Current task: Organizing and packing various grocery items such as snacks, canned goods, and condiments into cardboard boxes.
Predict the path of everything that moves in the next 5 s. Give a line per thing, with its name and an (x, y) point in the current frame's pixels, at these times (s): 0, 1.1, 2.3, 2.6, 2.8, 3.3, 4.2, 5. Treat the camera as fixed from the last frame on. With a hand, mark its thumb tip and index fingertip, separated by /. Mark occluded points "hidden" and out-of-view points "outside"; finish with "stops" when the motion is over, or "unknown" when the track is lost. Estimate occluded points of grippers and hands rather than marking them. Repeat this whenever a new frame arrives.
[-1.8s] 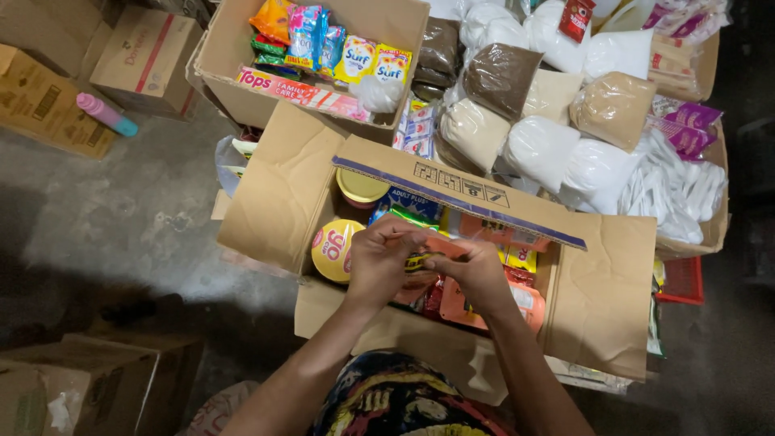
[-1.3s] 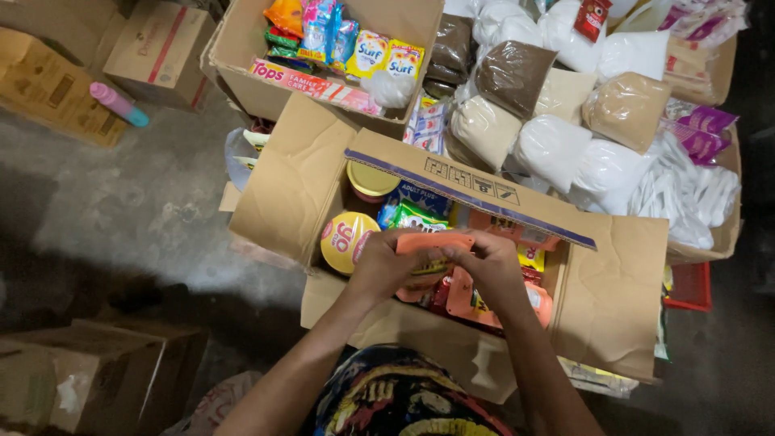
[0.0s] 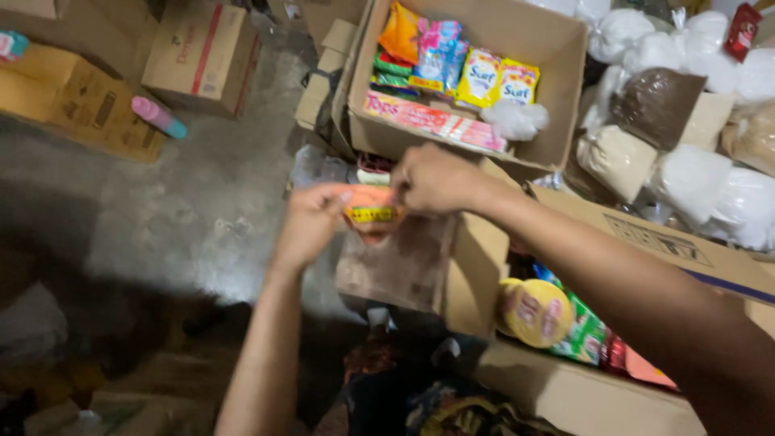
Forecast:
orange Mafran sauce pouch: (372, 212) (373, 221) (378, 227) stops
orange Mafran sauce pouch: (712, 380) (712, 380) (712, 380) (712, 380) (712, 380) (697, 370) (741, 385) (722, 366)
left hand: (348, 194)/(356, 191) (365, 220)/(364, 215) (392, 238)/(373, 213) (596, 336)/(603, 321) (661, 380)/(652, 354) (647, 368)/(624, 349) (721, 343)/(710, 338) (735, 355)/(728, 350)
right hand: (407, 203)/(396, 197) (388, 214)/(390, 216) (537, 245)/(522, 219) (723, 332)/(708, 306) (712, 381)/(706, 342) (679, 386)/(692, 335) (762, 385)/(727, 372) (663, 341)/(676, 349)

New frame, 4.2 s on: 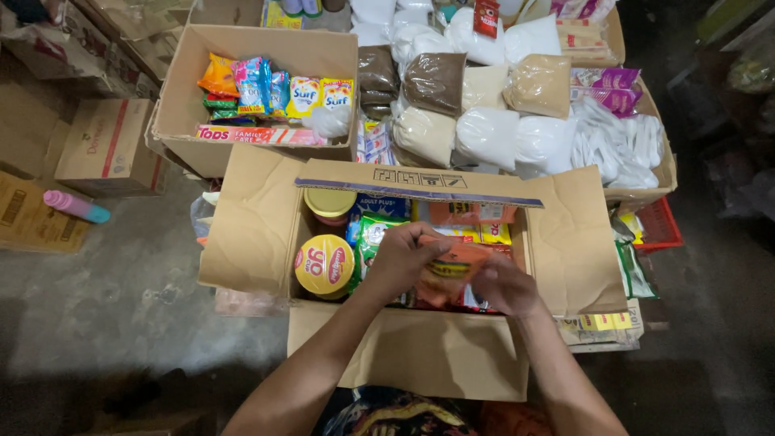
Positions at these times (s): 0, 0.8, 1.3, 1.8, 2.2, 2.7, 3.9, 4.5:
orange Mafran sauce pouch: (451, 271) (449, 263) (433, 268) (433, 272) (428, 269) (422, 272) (61, 224) (206, 277)
left hand: (446, 245)/(446, 246) (442, 248)/(435, 245) (431, 253)/(430, 252) (426, 247)/(429, 248) (431, 262)/(432, 248) (424, 262)/(432, 254) (63, 221)/(58, 212) (199, 283)/(201, 280)
right hand: (492, 272)/(467, 271) (449, 268)/(464, 273) (433, 259)/(429, 250) (435, 276)/(434, 260) (426, 254)/(429, 238) (425, 248)/(433, 247) (128, 256)/(129, 246) (230, 285)/(231, 283)

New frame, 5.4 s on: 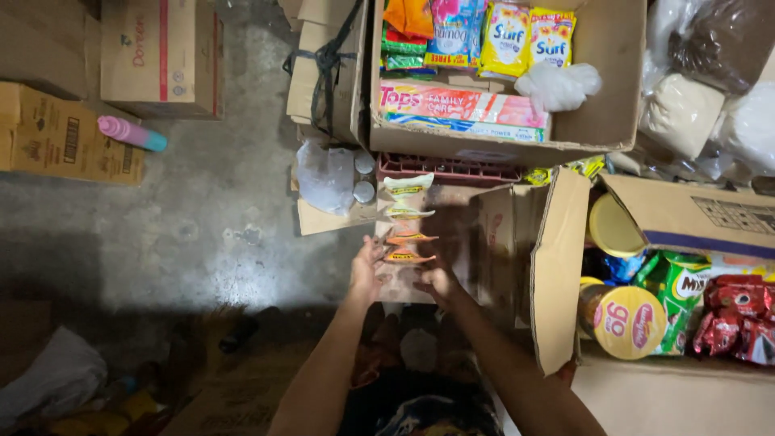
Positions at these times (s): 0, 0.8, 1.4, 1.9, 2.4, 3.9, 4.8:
orange Mafran sauce pouch: (406, 258) (398, 252) (398, 250) (395, 255) (391, 252) (423, 252) (423, 252)
orange Mafran sauce pouch: outside outside outside outside outside outside (763, 221)
left hand: (366, 238)/(377, 237) (367, 221)/(387, 220) (364, 219)/(384, 225) (355, 208)/(380, 215) (349, 204)/(376, 206) (464, 293)/(450, 271) (765, 378)/outside
right hand: (422, 279)/(424, 244) (409, 271)/(417, 219) (409, 267)/(415, 220) (401, 268)/(413, 222) (396, 263)/(413, 220) outside (740, 251)/(753, 230)

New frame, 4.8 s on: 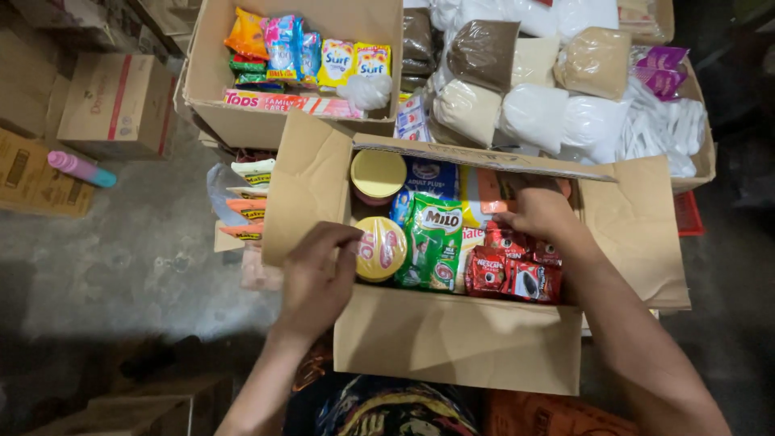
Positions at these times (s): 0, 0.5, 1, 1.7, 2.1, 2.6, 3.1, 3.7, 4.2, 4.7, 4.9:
orange Mafran sauce pouch: (515, 191) (516, 223) (445, 266) (440, 262) (437, 269) (438, 272) (441, 274) (427, 300) (213, 296) (217, 270) (244, 264)
left hand: (349, 242)/(353, 231) (449, 247)/(446, 225) (449, 241)/(454, 235) (446, 249)/(447, 235) (442, 252)/(445, 245) (441, 256)/(447, 258) (432, 260)/(447, 248) (381, 302)/(412, 282) (193, 306)/(206, 291) (203, 272)/(210, 267) (228, 266)/(231, 262)
right hand: (500, 217)/(514, 202) (545, 210)/(534, 199) (461, 244)/(447, 240) (466, 241)/(461, 224) (454, 236)/(455, 231) (459, 244)/(457, 242) (461, 261)/(464, 248) (452, 299)/(448, 291) (245, 306)/(245, 297) (232, 276)/(240, 276) (261, 268)/(264, 271)

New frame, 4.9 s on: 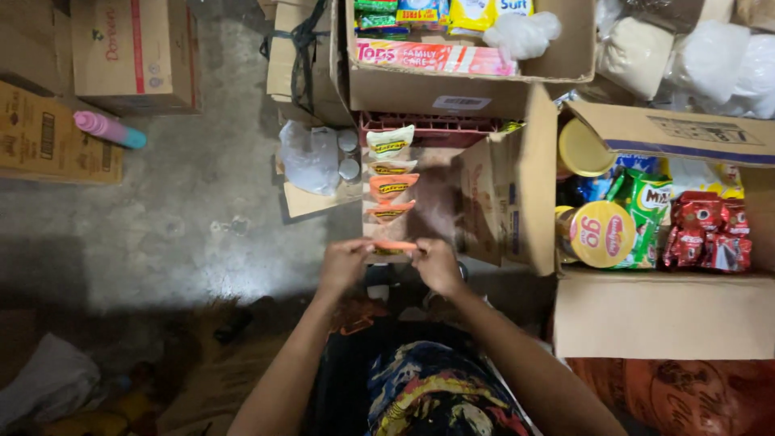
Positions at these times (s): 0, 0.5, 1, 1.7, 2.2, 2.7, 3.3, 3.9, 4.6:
orange Mafran sauce pouch: (392, 247) (394, 238) (391, 242) (390, 231) stops
open cardboard box of detergent packets: (466, 34) (466, 34) (466, 34) (466, 34) (466, 34) (466, 34) (466, 34) (466, 34) (472, 4)
left hand: (371, 250)/(369, 244) (376, 240)/(377, 234) (376, 243)/(379, 236) (377, 211)/(375, 193) (553, 218)/(555, 190) (643, 276)/(646, 253) (588, 228)/(554, 192) (501, 151)/(483, 127) (396, 59)/(394, 66)
right hand: (412, 251)/(414, 253) (408, 240)/(406, 243) (406, 243)/(404, 243) (471, 320)/(461, 294) (598, 335)/(581, 326) (640, 166)/(633, 148) (595, 176)/(596, 138) (588, 188)/(598, 158) (563, 60)/(563, 61)

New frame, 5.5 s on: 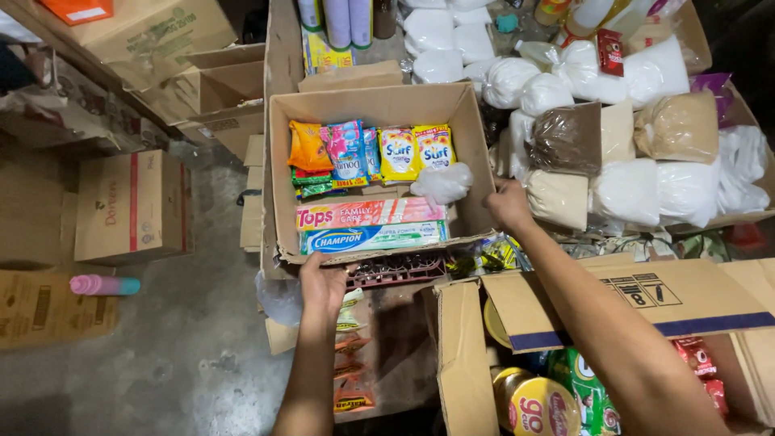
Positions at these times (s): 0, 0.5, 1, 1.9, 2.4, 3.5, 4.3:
open cardboard box of detergent packets: (381, 172) (376, 171) (376, 169) (361, 176) (364, 167) (358, 192) (358, 192)
yellow-lidded Lady's Choice jar: (544, 412) (544, 412) (544, 412) (544, 412) (544, 412) outside (297, 318)
left hand: (326, 252)/(332, 239) (321, 246)/(330, 232) (310, 233)/(321, 228) (382, 224)/(400, 219) (392, 225)/(402, 206) outside (303, 350)/(275, 315)
right hand: (485, 199)/(476, 185) (480, 188)/(481, 188) (478, 192)/(477, 181) (607, 378)/(603, 353) (591, 404)/(587, 379) outside (489, 428)/(491, 377)

